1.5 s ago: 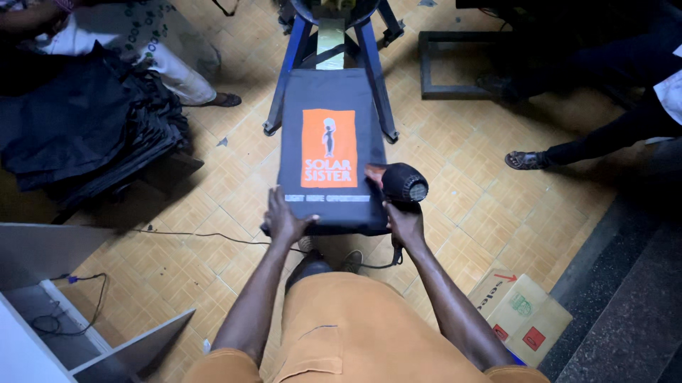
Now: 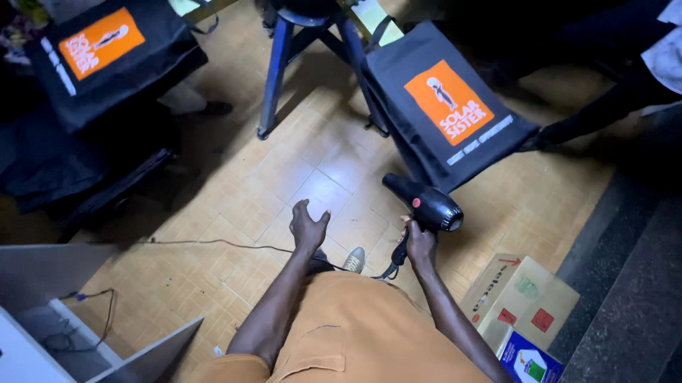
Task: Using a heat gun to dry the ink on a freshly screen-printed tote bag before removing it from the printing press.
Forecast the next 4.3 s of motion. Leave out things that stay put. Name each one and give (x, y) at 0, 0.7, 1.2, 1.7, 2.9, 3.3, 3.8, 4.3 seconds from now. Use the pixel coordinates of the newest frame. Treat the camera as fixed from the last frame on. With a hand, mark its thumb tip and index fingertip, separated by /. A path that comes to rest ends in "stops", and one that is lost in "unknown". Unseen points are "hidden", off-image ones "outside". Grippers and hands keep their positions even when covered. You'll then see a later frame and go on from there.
black hair dryer (heat gun): (428, 204) (416, 200) (392, 164) (379, 128) (354, 146) (293, 148) (320, 145) (318, 137)
dark tote bag with orange print: (107, 48) (348, 138) (334, 138) (325, 127) (336, 129) stops
rotating screen-printing press carousel: (309, 9) (322, 18) (304, 16) (304, 16) (304, 16) (304, 16) hidden hidden
left hand: (329, 212)/(309, 201) (353, 200)/(327, 175) (333, 194)/(301, 174) (339, 153)/(332, 132) (347, 169)/(351, 161) (317, 156)/(312, 161) (338, 161)/(318, 166) (334, 150)/(326, 151)
right hand: (404, 217)/(402, 226) (394, 225)/(397, 228) (376, 186)/(378, 196) (364, 149)/(363, 160) (353, 163)/(345, 156) (337, 172)/(331, 161) (348, 108)/(343, 104) (343, 105)/(343, 105)

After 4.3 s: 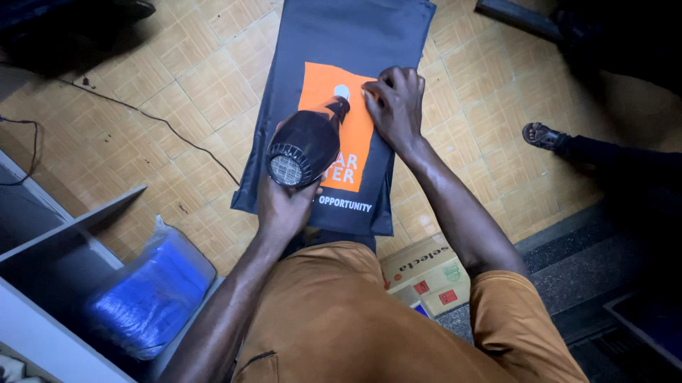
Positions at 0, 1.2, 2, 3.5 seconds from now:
black hair dryer (heat gun): (306, 144) (300, 131) (287, 133) (280, 138)
left hand: (321, 176)/(311, 167) (311, 159)/(312, 159) (306, 167)/(307, 164) (305, 167)/(298, 169)
right hand: (364, 89)/(364, 88) (351, 128)/(354, 88) (369, 146)/(376, 143) (356, 75)/(359, 73)

